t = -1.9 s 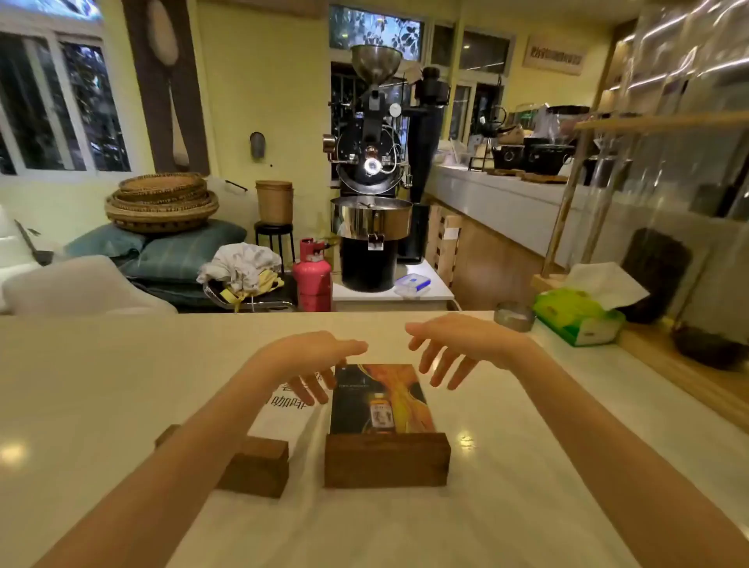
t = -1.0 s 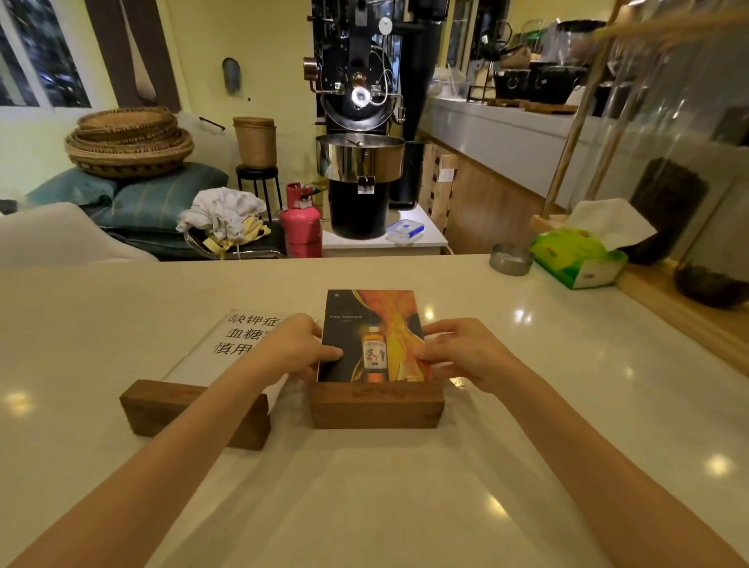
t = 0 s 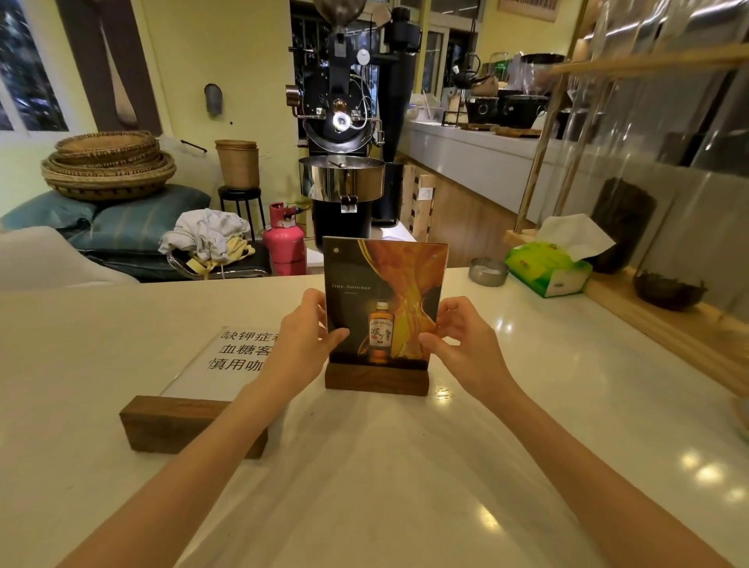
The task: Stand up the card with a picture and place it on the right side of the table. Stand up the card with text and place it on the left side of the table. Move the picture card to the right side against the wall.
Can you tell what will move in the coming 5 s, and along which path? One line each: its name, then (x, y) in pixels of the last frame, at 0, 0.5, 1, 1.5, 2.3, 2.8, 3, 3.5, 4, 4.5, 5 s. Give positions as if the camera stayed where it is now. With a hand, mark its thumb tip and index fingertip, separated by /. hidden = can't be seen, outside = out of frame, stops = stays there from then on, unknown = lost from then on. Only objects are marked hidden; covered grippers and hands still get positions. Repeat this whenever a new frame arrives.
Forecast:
picture card with wooden base: (382, 314) (382, 315) (382, 315) (382, 315) (382, 315) (382, 315) (382, 315) (382, 315) (383, 313) (467, 316) (569, 303)
white text card with wooden base: (217, 382) (217, 382) (215, 389) (211, 355) (222, 340) (228, 337) stops
left hand: (345, 323)/(332, 298) (283, 320)/(294, 319) (188, 371)/(185, 386) (186, 366)/(182, 348) (193, 356)/(188, 350) (191, 362)/(199, 350) (192, 346)/(146, 310) (353, 347)/(356, 309) (354, 344)/(330, 313) (448, 339)/(426, 301) (558, 321)/(541, 284)
right hand: (417, 330)/(435, 311) (372, 344)/(373, 346) (270, 382)/(281, 379) (264, 363)/(275, 344) (277, 359)/(284, 335) (279, 370)/(278, 346) (291, 365)/(289, 343) (439, 326)/(457, 306) (420, 339)/(427, 325) (499, 351)/(509, 342) (605, 335)/(621, 335)

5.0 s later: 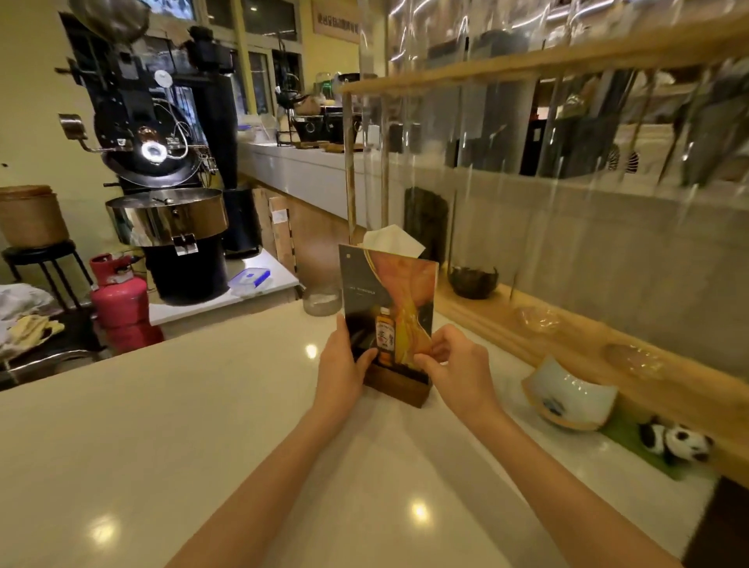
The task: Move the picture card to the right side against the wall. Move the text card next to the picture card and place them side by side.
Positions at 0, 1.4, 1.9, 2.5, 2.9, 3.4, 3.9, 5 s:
picture card with wooden base: (389, 322) (431, 274) (433, 273) stops
white text card with wooden base: outside outside outside outside outside outside outside (287, 382)
left hand: (375, 348)/(354, 312) (457, 329)/(421, 298) (460, 326)/(424, 294) (428, 303)/(413, 284) (292, 342)/(298, 327) outside outside (272, 418)/(239, 375)
right hand: (413, 354)/(424, 352) (447, 298)/(454, 295) (451, 296)/(458, 293) (433, 283)/(442, 274) (288, 325)/(282, 322) outside outside (318, 414)/(321, 387)

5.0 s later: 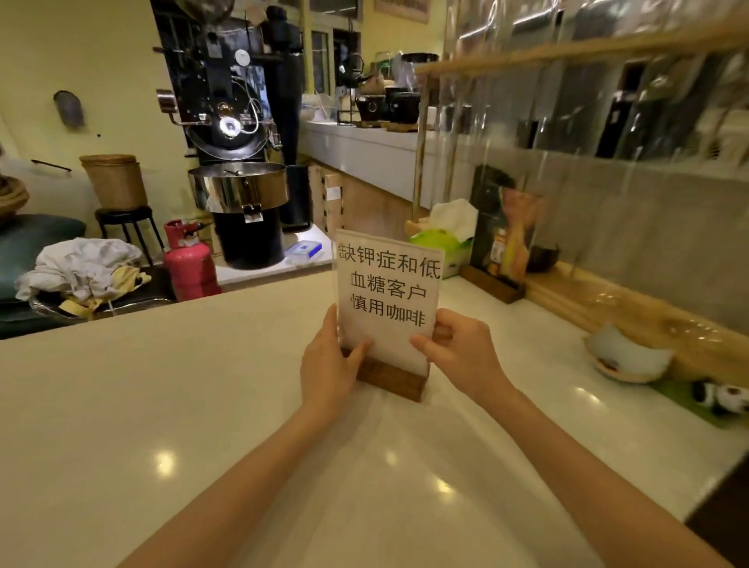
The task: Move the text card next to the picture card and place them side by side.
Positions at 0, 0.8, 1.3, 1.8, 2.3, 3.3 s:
white text card with wooden base: (386, 312) (541, 275) (554, 273) (567, 272) (570, 269) (574, 265)
left hand: (374, 338)/(346, 304) (529, 301)/(511, 289) (557, 324)/(529, 288) (567, 323)/(544, 287) (570, 318)/(548, 282) (560, 312)/(547, 279)
right hand: (413, 336)/(414, 318) (563, 296)/(558, 277) (579, 293)/(578, 278) (589, 294)/(588, 278) (590, 291)/(591, 278) (596, 284)/(622, 265)

